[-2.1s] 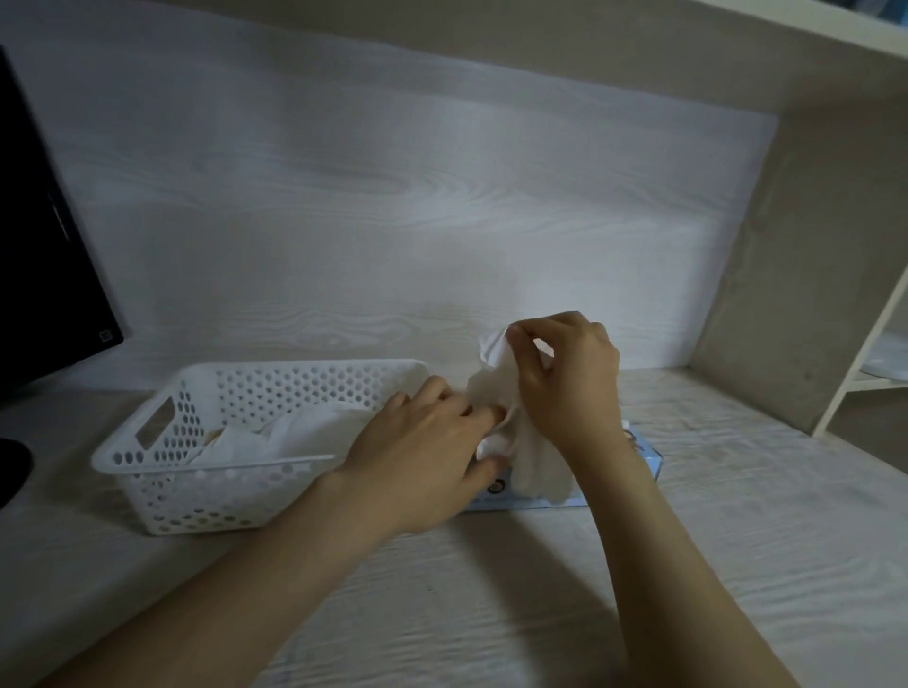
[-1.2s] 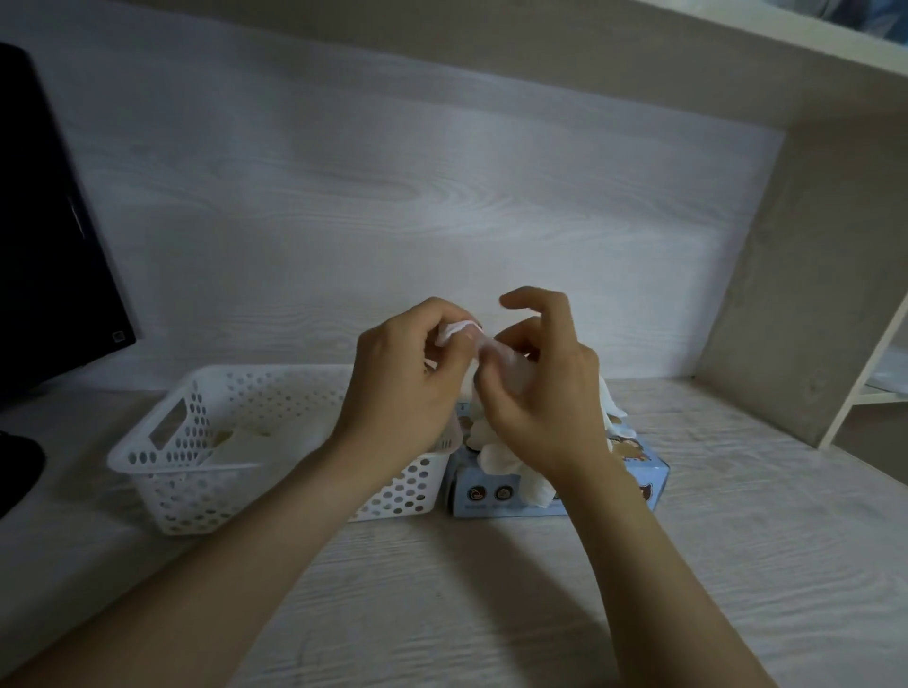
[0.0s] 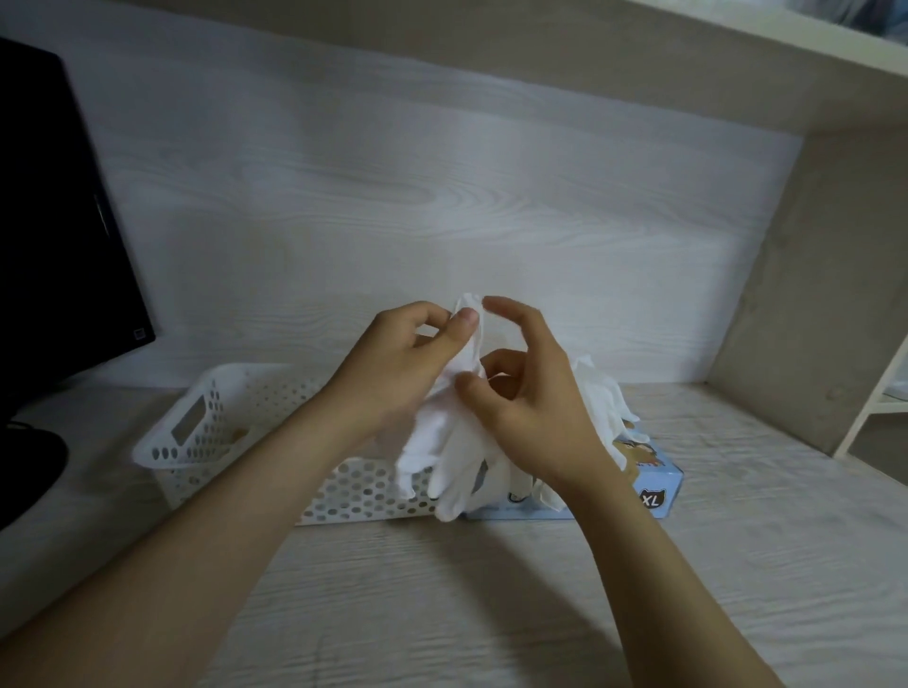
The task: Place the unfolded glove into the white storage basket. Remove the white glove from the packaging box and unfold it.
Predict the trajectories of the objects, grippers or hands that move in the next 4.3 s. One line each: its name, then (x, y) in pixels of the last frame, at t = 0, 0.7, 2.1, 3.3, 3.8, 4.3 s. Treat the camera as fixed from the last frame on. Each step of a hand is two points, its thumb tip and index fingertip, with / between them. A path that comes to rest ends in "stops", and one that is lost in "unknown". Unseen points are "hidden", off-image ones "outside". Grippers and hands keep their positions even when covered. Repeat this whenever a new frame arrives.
white disposable glove: (451, 423) (465, 414) (364, 383) (275, 418) (288, 422) (307, 445)
left hand: (482, 309)/(474, 334) (459, 328)/(466, 328) (377, 321)/(354, 335) (264, 441)/(265, 408) (313, 459)/(320, 430) (302, 470)/(314, 441)
right hand: (465, 372)/(482, 299) (490, 373)/(459, 337) (431, 330)/(448, 338) (357, 427)/(342, 390) (378, 429)/(362, 399) (382, 411)/(380, 381)

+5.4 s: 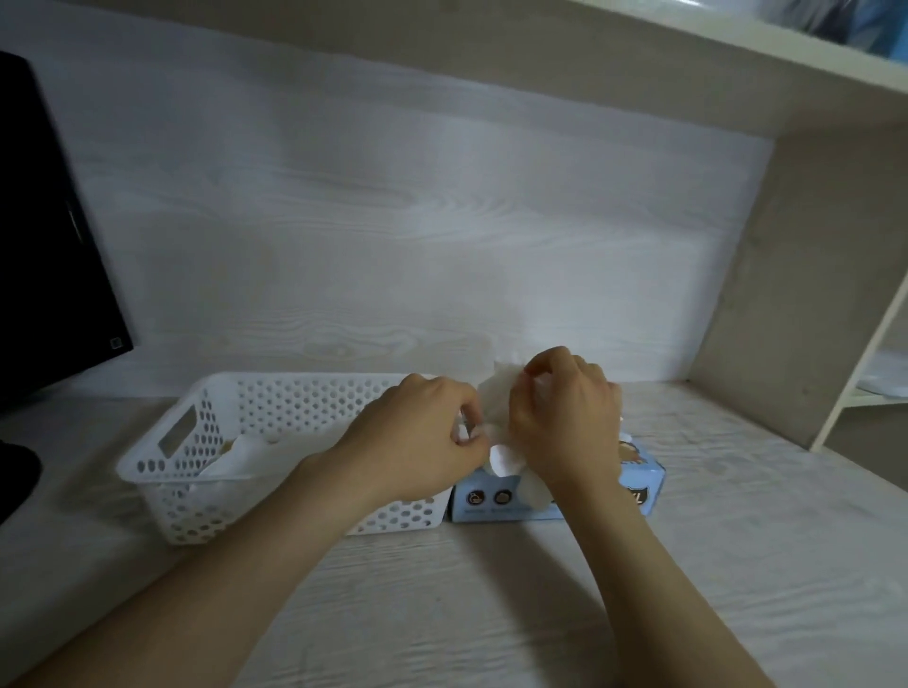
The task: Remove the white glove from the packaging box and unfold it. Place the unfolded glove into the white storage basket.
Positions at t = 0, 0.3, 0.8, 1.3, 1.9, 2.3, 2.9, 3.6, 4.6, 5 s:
white disposable glove: (504, 418) (520, 413) (552, 390) (568, 385) (523, 384) (502, 397) (422, 445) (464, 433) (414, 426) (374, 408)
left hand: (496, 432)/(482, 428) (510, 448)/(506, 382) (506, 458)/(525, 349) (510, 457)/(531, 403) (465, 328)/(509, 339) (438, 296)/(456, 322) (412, 283)/(434, 314) (440, 293)/(449, 353) (368, 301)/(353, 338) (359, 302)/(341, 295)
right hand: (530, 380)/(533, 381) (544, 352)/(538, 350) (602, 332)/(584, 330) (659, 334)/(630, 335) (574, 333)/(556, 339) (535, 343)/(536, 376) (405, 413)/(476, 376) (492, 371)/(461, 371) (477, 390)/(457, 383) (442, 356)/(428, 359)

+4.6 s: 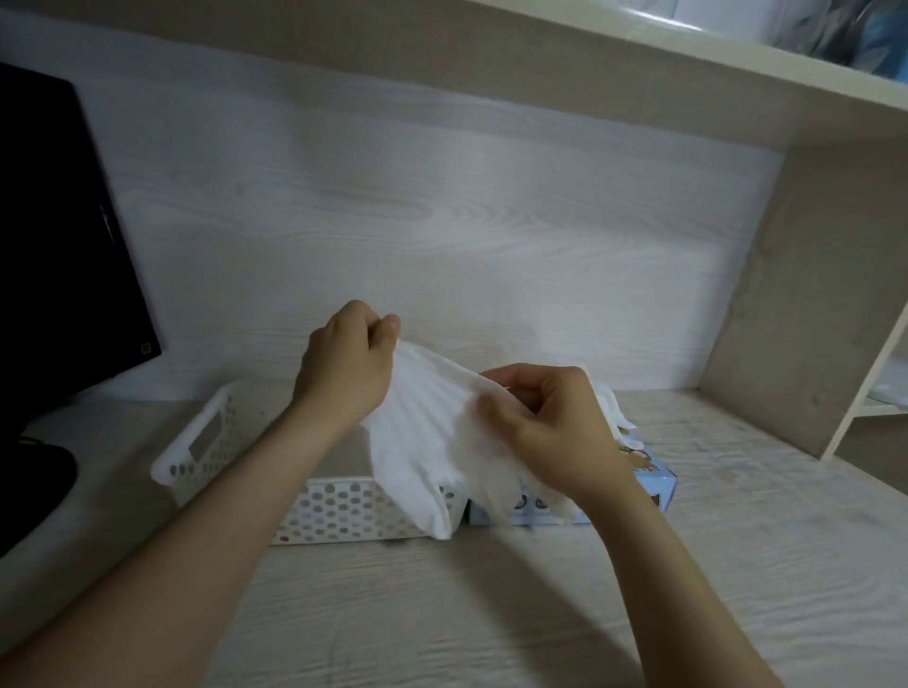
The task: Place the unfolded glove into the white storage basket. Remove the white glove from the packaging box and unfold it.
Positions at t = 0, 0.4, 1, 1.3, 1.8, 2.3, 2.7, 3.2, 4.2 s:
white disposable glove: (440, 433) (387, 411) (293, 428) (276, 438) (291, 434) (311, 455) stops
left hand: (390, 312)/(375, 347) (381, 313)/(363, 306) (302, 424)/(316, 420) (271, 451)/(293, 419) (283, 446)/(316, 434) (292, 463)/(310, 442) (302, 479)/(325, 463) (349, 437)/(360, 430) (517, 453)/(517, 389)
right hand: (494, 398)/(475, 391) (460, 364)/(445, 367) (384, 393)/(384, 398) (368, 429)/(379, 413) (376, 461)/(363, 434) (379, 465)/(365, 432) (363, 476)/(350, 469) (397, 404)/(384, 405) (571, 367)/(560, 367)

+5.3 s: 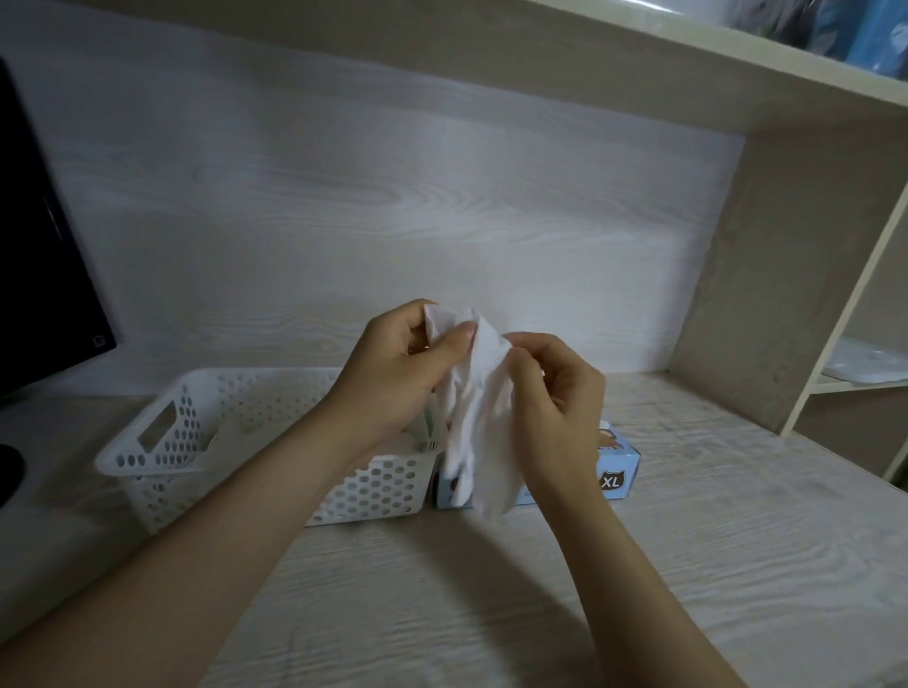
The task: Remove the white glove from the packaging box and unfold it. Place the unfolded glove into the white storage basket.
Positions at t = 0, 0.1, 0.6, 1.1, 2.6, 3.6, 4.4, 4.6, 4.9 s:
white disposable glove: (480, 404) (466, 411) (464, 414) (434, 419) (327, 412) (290, 455) stops
left hand: (466, 326)/(469, 338) (468, 329)/(471, 337) (455, 322)/(455, 329) (424, 300)/(433, 321) (300, 376)/(290, 369) (230, 454)/(250, 416) (366, 426)/(369, 404) (426, 394)/(434, 388) (475, 422)/(471, 393)
right hand: (524, 351)/(498, 349) (515, 348)/(493, 329) (492, 383)/(494, 333) (453, 410)/(438, 360) (382, 358)/(384, 355) (346, 395)/(342, 378) (380, 382)/(366, 368) (450, 363)/(442, 337) (492, 387)/(502, 368)

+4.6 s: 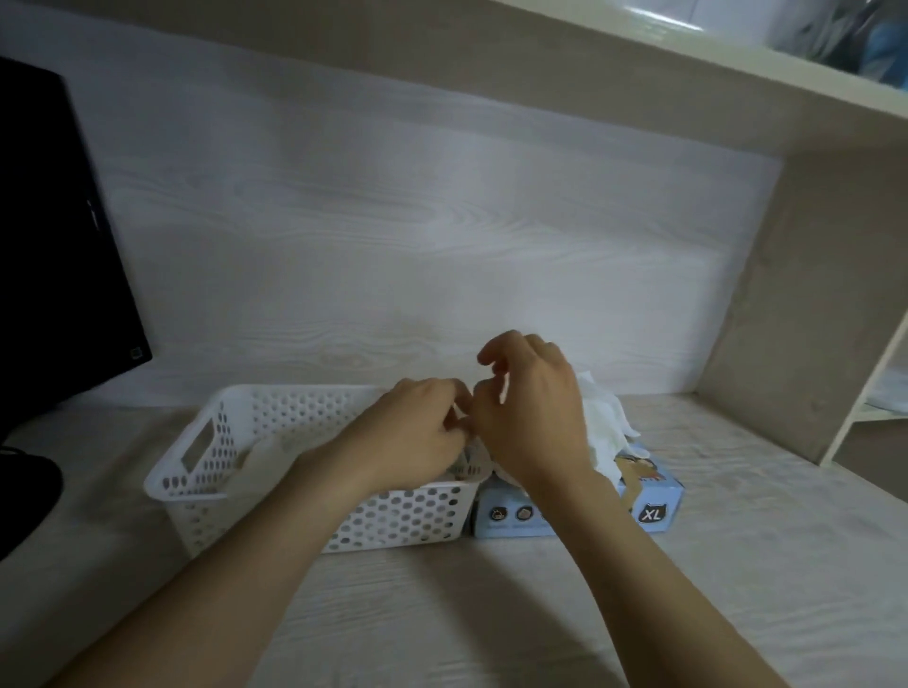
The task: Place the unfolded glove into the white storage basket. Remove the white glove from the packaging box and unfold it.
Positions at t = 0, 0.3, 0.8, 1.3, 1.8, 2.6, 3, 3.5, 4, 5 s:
white disposable glove: hidden hidden (558, 435) (573, 437) (579, 447) (613, 433) (619, 439) (579, 453) (554, 469) (545, 461)
left hand: (469, 419)/(475, 413) (519, 450)/(512, 418) (535, 513)/(529, 463) (544, 474)/(543, 368) (536, 465)/(562, 440) (547, 490)/(540, 488) (580, 406)/(562, 383) (544, 383)/(542, 383) (524, 380)/(524, 368) (491, 350)/(519, 342)
right hand: (494, 388)/(485, 362) (537, 415)/(545, 394) (569, 390)/(556, 386) (578, 392)/(570, 376) (590, 386)/(575, 381) (657, 373)/(638, 368) (650, 368)/(629, 364) (579, 391)/(562, 372) (516, 416)/(512, 389) (567, 374)/(557, 396)

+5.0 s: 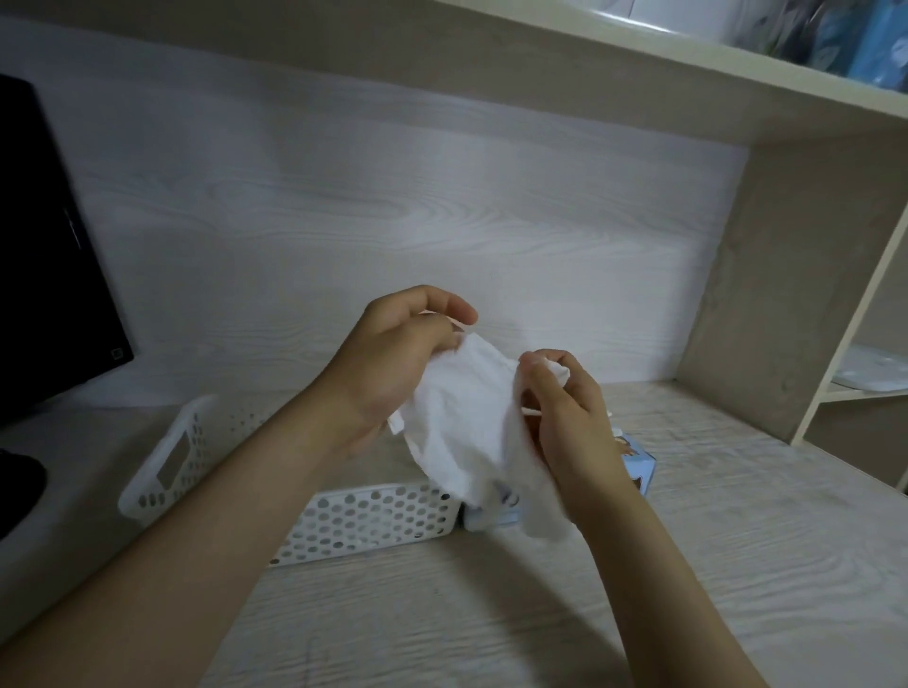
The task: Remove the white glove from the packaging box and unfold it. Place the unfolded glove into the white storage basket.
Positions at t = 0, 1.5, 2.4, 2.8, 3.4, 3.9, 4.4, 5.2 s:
white disposable glove: (475, 426) (321, 461) stops
white disposable glove: hidden hidden hidden hidden hidden (518, 414) (534, 414) (559, 407)
left hand: (449, 335)/(474, 325) (241, 457)/(264, 462) (285, 499)/(309, 447) (295, 505)/(336, 434) (345, 453)/(353, 417) (514, 455)/(502, 394) (510, 475)/(495, 468) (548, 452)/(494, 471)
right hand: (526, 357)/(518, 379) (316, 414)/(340, 378) (399, 441)/(379, 441) (335, 458)/(341, 423) (384, 404)/(376, 393) (547, 391)/(528, 346) (553, 371)/(547, 371) (618, 337)/(609, 341)

